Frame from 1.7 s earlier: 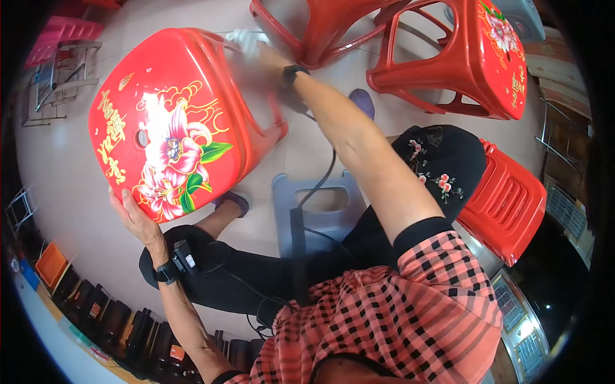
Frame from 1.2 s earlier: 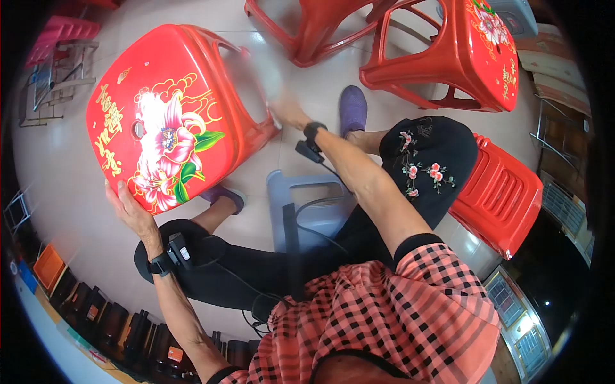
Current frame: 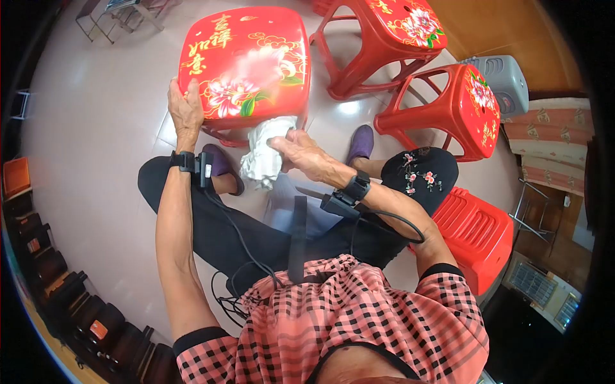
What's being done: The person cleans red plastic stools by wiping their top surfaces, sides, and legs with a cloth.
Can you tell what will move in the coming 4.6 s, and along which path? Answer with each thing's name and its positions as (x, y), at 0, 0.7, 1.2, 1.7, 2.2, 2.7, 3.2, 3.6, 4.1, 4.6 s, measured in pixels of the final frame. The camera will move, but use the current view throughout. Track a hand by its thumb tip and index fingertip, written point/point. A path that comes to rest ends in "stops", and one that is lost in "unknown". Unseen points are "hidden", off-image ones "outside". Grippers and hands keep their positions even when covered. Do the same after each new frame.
white cleaning cloth: (265, 151) (201, 153) (300, 135) (324, 62) (292, 2) (320, 61) (307, 132) (318, 108) (327, 113) (309, 156)
right hand: (270, 138)/(271, 151) (195, 157)/(209, 154) (315, 122)/(310, 124) (320, 83)/(318, 65) (300, 17)/(304, 11) (317, 85)/(328, 71) (302, 140)/(313, 126) (315, 127)/(324, 114) (322, 126)/(331, 115) (312, 150)/(314, 148)

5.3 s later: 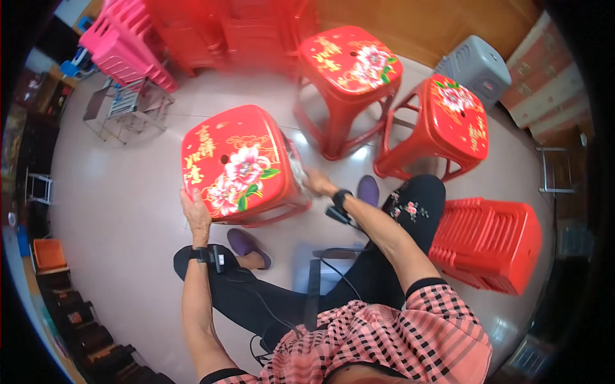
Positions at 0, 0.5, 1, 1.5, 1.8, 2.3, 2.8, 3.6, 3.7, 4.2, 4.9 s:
white cleaning cloth: (297, 168) (289, 119) (238, 97) (293, 132) (312, 192) (308, 206) (288, 221) (216, 195) (216, 196) (214, 184) (231, 124)
left hand: (195, 189)/(189, 186) (195, 189)/(189, 186) (194, 190)/(188, 188) (193, 190)/(186, 190) (194, 189)/(188, 187) (194, 189)/(187, 187) (194, 188)/(189, 185) (199, 198)/(179, 187) (219, 203)/(199, 187) (221, 199)/(210, 181) (229, 137)/(234, 116)
right hand: (302, 178)/(302, 173) (296, 128)/(300, 115) (252, 102)/(249, 99) (295, 141)/(294, 136) (315, 193)/(315, 189) (303, 209)/(303, 211) (284, 213)/(288, 218) (229, 186)/(225, 177) (231, 169)/(229, 161) (245, 165)/(238, 160) (250, 161)/(243, 157)

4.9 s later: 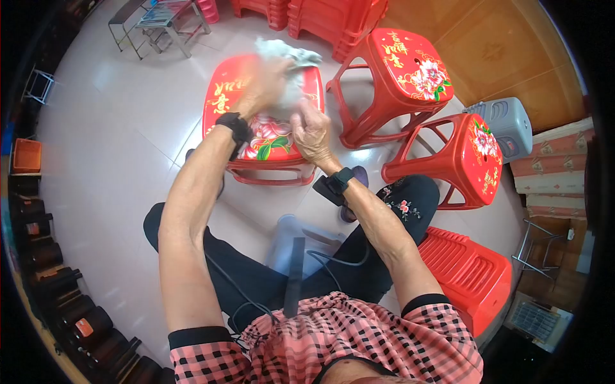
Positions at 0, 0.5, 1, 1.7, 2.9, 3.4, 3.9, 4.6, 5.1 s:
white cleaning cloth: (286, 69) (237, 79) (270, 122) (262, 56) (201, 117) (204, 148) (213, 159) (246, 181) (286, 182)
left hand: (279, 81)/(293, 64) (226, 95)/(233, 73) (279, 152)/(275, 128) (258, 71)/(266, 56) (203, 132)/(189, 119) (207, 158)/(203, 150) (220, 167)/(223, 165) (255, 181)/(249, 178) (292, 188)/(286, 182)

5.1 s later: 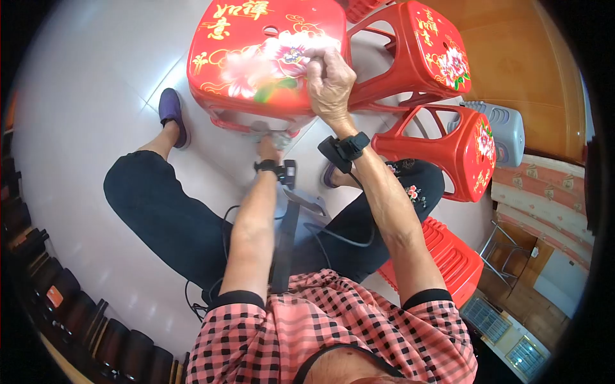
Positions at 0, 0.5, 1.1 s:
white cleaning cloth: (273, 135) (210, 118) (226, 112)
left hand: (278, 143)/(272, 135) (212, 116)/(211, 110) (232, 124)/(217, 102)
right hand: (316, 60)/(312, 55) (318, 58)/(315, 54) (296, 92)/(300, 75)

